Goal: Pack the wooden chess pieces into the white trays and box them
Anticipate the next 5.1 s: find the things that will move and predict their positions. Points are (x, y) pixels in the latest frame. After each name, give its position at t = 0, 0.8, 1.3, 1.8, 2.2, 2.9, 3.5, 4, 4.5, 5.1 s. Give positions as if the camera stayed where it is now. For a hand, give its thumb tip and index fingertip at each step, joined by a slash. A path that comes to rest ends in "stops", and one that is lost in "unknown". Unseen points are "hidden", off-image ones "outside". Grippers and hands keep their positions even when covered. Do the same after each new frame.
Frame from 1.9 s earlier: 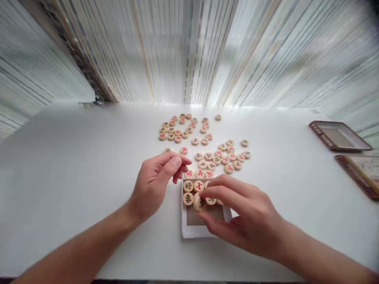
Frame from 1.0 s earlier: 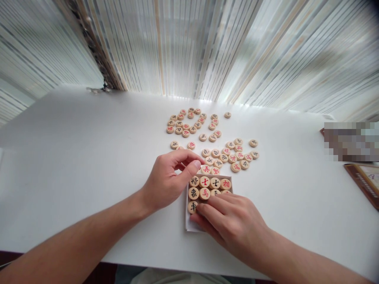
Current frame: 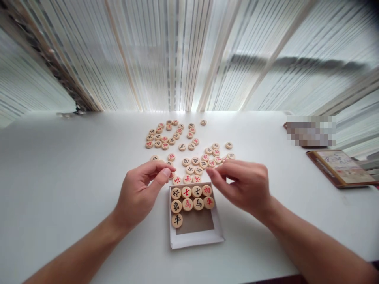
wooden chess piece with black chariot character: (229, 146) (229, 146) (233, 146) (199, 174) (191, 188) (191, 192) (193, 190) (192, 186) (193, 188) (193, 195)
left hand: (169, 169)/(174, 174) (167, 165)/(169, 169) (168, 168)/(172, 173) (181, 178)/(184, 178) (189, 188)/(194, 187) (191, 192)/(196, 194) (192, 192)/(198, 181) (193, 192)/(196, 179) (193, 195)/(198, 180) (197, 207)/(207, 193)
right hand: (209, 170)/(219, 187) (234, 138)/(234, 142) (227, 149)/(232, 147) (200, 173)/(202, 169) (193, 192)/(193, 184) (188, 203)/(195, 193) (193, 188)/(196, 185) (194, 191)/(189, 176) (192, 206)/(189, 184) (190, 206)/(197, 196)

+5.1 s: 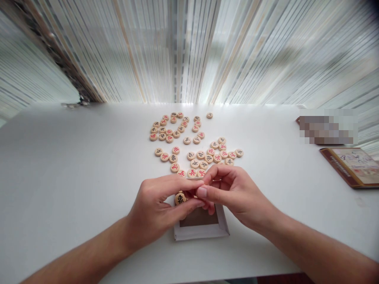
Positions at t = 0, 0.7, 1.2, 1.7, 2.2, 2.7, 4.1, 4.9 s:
wooden chess piece with black chariot character: (199, 189) (203, 188) (203, 192) (202, 193) (201, 190) (201, 187) (200, 180) (199, 179)
left hand: (201, 201)/(213, 187) (196, 195)/(210, 179) (202, 203)/(214, 190) (201, 204)/(216, 188) (198, 194)/(206, 184) (199, 191)/(203, 181) (197, 186)/(198, 177) (200, 188)/(205, 174)
right hand: (196, 200)/(203, 190) (194, 213)/(200, 187) (195, 208)/(208, 200) (196, 204)/(206, 199) (195, 220)/(200, 192) (194, 209)/(201, 187) (202, 185)/(196, 173) (199, 195)/(199, 174)

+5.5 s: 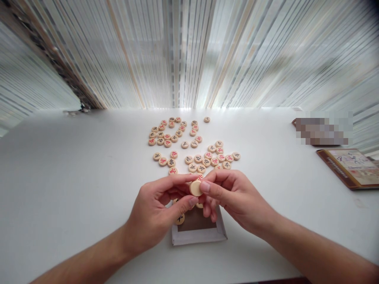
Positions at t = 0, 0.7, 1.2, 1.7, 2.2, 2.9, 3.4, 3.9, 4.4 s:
wooden chess piece with black chariot character: (197, 188) (201, 197) (198, 191) (203, 196) (200, 195) (196, 188) (197, 193) (182, 219) (178, 218)
left hand: (199, 200)/(203, 179) (200, 205)/(214, 192) (198, 199)/(205, 181) (198, 204)/(210, 188) (197, 204)/(209, 188) (198, 192)/(202, 183) (195, 193)/(200, 188) (178, 174)/(186, 179) (177, 174)/(186, 179)
right hand: (197, 193)/(201, 195) (191, 204)/(205, 203) (195, 208)/(200, 196) (191, 210)/(203, 202) (195, 203)/(202, 202) (201, 196)/(188, 186) (198, 198)/(195, 190) (187, 222)/(181, 221) (183, 221)/(179, 223)

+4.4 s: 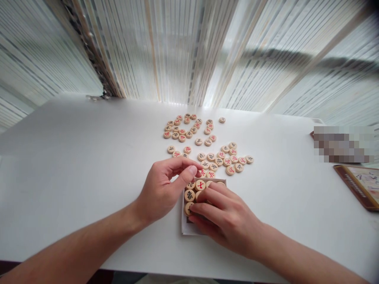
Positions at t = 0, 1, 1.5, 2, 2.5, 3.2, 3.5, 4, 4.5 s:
left hand: (195, 166)/(203, 172) (196, 167)/(203, 171) (196, 167)/(204, 171) (193, 164)/(200, 168) (183, 151)/(186, 153) (186, 159)/(189, 159) (187, 160)/(190, 161) stops
right hand: (194, 212)/(190, 214) (195, 210)/(194, 214) (196, 212)/(192, 213) (223, 175)/(220, 180) (254, 141)/(245, 147) (225, 160)/(220, 155) (224, 161)/(218, 157) (224, 162)/(218, 162) (223, 158)/(219, 154)

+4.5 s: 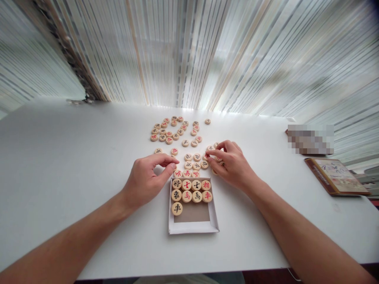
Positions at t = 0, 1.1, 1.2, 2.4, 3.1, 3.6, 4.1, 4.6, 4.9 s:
wooden chess piece with red cannon character: (207, 155) (213, 161) (213, 160) (193, 184) (194, 185) (192, 181) (198, 188) (197, 185) (196, 183)
left hand: (174, 165)/(177, 165) (175, 166)/(179, 167) (176, 166)/(180, 167) (193, 186)/(203, 184) (195, 188)/(209, 185) (195, 184)/(203, 169) (194, 196)/(205, 180) (194, 193)/(205, 179) (193, 194)/(199, 176)
right hand: (209, 158)/(205, 155) (213, 163)/(208, 160) (212, 162)/(209, 159) (195, 188)/(193, 183) (193, 195)/(198, 191) (195, 186)/(193, 176) (192, 203)/(199, 185) (198, 183)/(198, 185) (194, 200)/(195, 181)

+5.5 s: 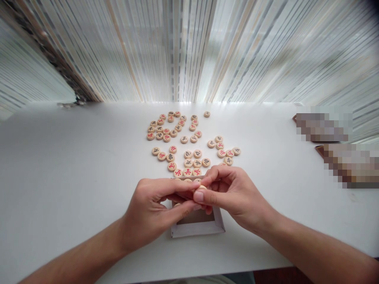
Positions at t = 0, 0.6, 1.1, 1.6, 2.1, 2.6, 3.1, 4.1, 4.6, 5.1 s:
wooden chess piece with red cannon character: (201, 190) (194, 187) (194, 183) (195, 182) (194, 183) (195, 179) (192, 178) (195, 182) (196, 185) (196, 185)
left hand: (198, 202)/(211, 186) (199, 197)/(201, 179) (197, 191)/(198, 175) (194, 188)/(198, 177) (195, 193)/(196, 177) (197, 193)/(198, 175) (199, 186)/(201, 171) (195, 193)/(200, 174) (192, 193)/(207, 178) (194, 194)/(206, 177)
right hand: (195, 209)/(205, 192) (194, 203)/(190, 177) (196, 192)/(192, 176) (194, 197)/(196, 177) (196, 187)/(191, 173) (196, 188)/(195, 178) (197, 186)/(193, 171) (197, 188)/(200, 189) (194, 192)/(197, 189) (198, 187)/(198, 191)

